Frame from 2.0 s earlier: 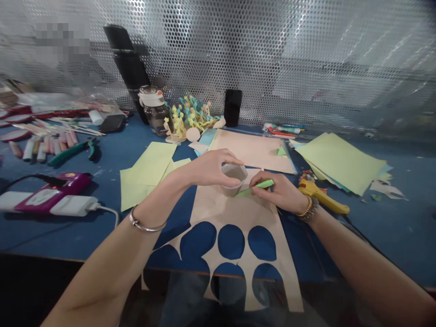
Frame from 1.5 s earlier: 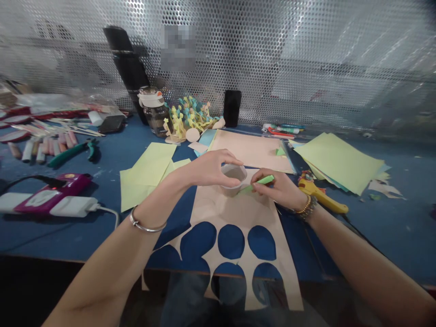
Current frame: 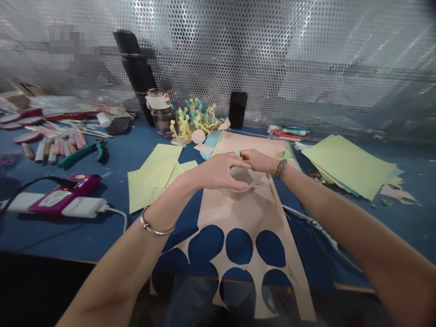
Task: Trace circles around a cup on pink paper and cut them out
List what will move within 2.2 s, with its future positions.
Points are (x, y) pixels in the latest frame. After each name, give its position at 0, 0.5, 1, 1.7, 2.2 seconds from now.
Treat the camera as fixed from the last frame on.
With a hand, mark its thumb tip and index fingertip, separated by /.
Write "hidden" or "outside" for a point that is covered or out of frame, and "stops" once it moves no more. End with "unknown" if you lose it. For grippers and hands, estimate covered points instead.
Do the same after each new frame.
green pen: (238, 155) (249, 152) (263, 148) (350, 208) (221, 199)
right hand: (239, 166)/(244, 164) (229, 160)/(235, 160) (259, 144)/(262, 147) (353, 213)/(346, 203) (224, 217)/(216, 205)

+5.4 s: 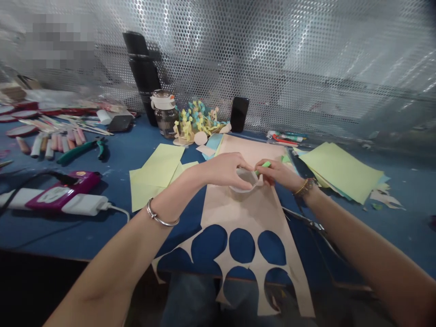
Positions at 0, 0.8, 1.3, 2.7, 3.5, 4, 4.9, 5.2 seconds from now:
small white cup: (244, 183) (245, 181) (252, 182) (262, 185) stops
green pen: (262, 167) (298, 230) (285, 244) (314, 163) (330, 172) (305, 204) (276, 211) (264, 213)
left hand: (251, 187)/(257, 176) (255, 187)/(256, 171) (263, 187)/(261, 168) (277, 194)/(269, 176) stops
right hand: (256, 168)/(256, 172) (299, 242)/(285, 233) (288, 263)/(275, 248) (332, 159)/(312, 159) (360, 164)/(330, 169) (309, 197)/(296, 203) (272, 214)/(270, 212) (259, 214)/(257, 211)

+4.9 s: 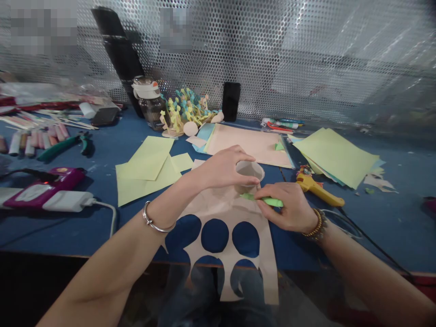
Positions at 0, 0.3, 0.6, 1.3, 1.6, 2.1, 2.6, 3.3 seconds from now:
green pen: (263, 200) (251, 202) (249, 201) (270, 190) (269, 183) (272, 171) (258, 152) (231, 148)
right hand: (259, 203)/(257, 201) (245, 204)/(244, 201) (244, 203)/(245, 202) (270, 189)/(268, 190) (269, 179)/(267, 182) (266, 168)/(268, 173) (250, 159)/(253, 162) (233, 157)/(235, 158)

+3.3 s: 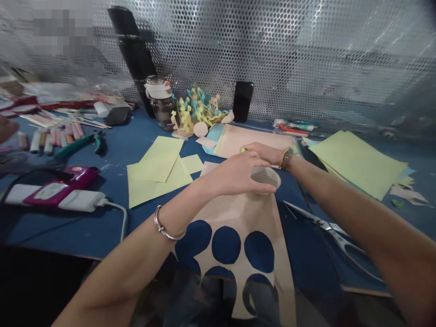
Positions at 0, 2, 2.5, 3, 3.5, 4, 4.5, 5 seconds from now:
green pen: (243, 151) (242, 152) (268, 155) (286, 167) (291, 180) (294, 197) (338, 203) (373, 222)
right hand: (245, 160)/(247, 162) (241, 161)/(239, 161) (257, 161)/(258, 164) (275, 167)/(273, 171) (286, 178)/(284, 180) (293, 197)/(290, 195) (351, 205)/(339, 202) (399, 225)/(378, 218)

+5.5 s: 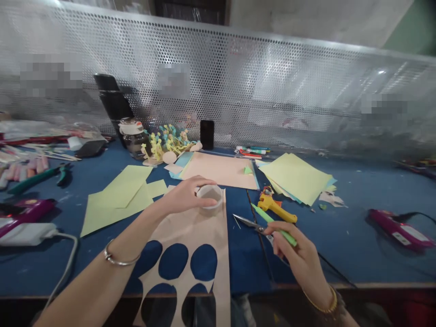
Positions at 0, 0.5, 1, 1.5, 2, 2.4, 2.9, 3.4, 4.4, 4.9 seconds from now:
small white cup: (209, 199) (208, 199) (209, 198) (209, 198) (178, 161) (180, 176) stops
green pen: (274, 225) (283, 200) (299, 200) (259, 182) (253, 180) (273, 189) (337, 166) (282, 190) (242, 209) (229, 186)
yellow glue gun: (275, 207) (275, 207) (275, 207) (275, 207) (275, 207) (270, 202) (305, 178) (276, 205) stops
left hand: (217, 201)/(218, 185) (216, 200)/(218, 184) (198, 175)/(200, 160) (178, 184)/(180, 167) (180, 159)/(173, 140) (188, 180)/(186, 161) (223, 218)/(227, 195) (223, 225)/(224, 196) (155, 176)/(155, 167) unknown
right hand: (275, 233)/(268, 227) (293, 222)/(283, 208) (300, 215)/(293, 206) (264, 197)/(257, 190) (252, 191)/(246, 185) (274, 211)/(268, 189) (311, 187)/(331, 162) (279, 210)/(274, 191) (245, 232)/(236, 211) (232, 209)/(221, 188)

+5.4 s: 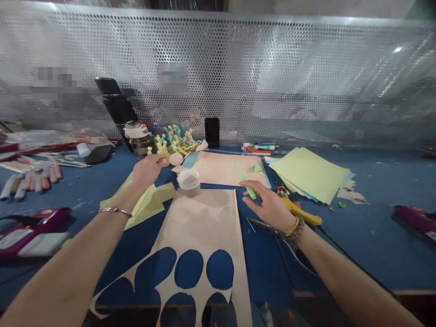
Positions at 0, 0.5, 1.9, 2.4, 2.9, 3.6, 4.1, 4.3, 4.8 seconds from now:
green pen: (248, 187) (252, 198) (241, 210) (240, 207) (237, 212) (317, 208) stops
left hand: (165, 161)/(165, 159) (210, 188)/(210, 179) (215, 207)/(221, 197) (213, 208)/(222, 196) (217, 212)/(226, 197) (192, 170)/(188, 152) (198, 185)/(190, 160) (190, 189)/(180, 158) (171, 260)/(170, 235)
right hand: (247, 199)/(239, 185) (253, 209)/(251, 199) (247, 217)/(241, 212) (243, 212)/(238, 205) (240, 219)/(231, 215) (323, 220)/(316, 209) (324, 230)/(315, 218) (318, 246)/(308, 231) (302, 275)/(293, 259)

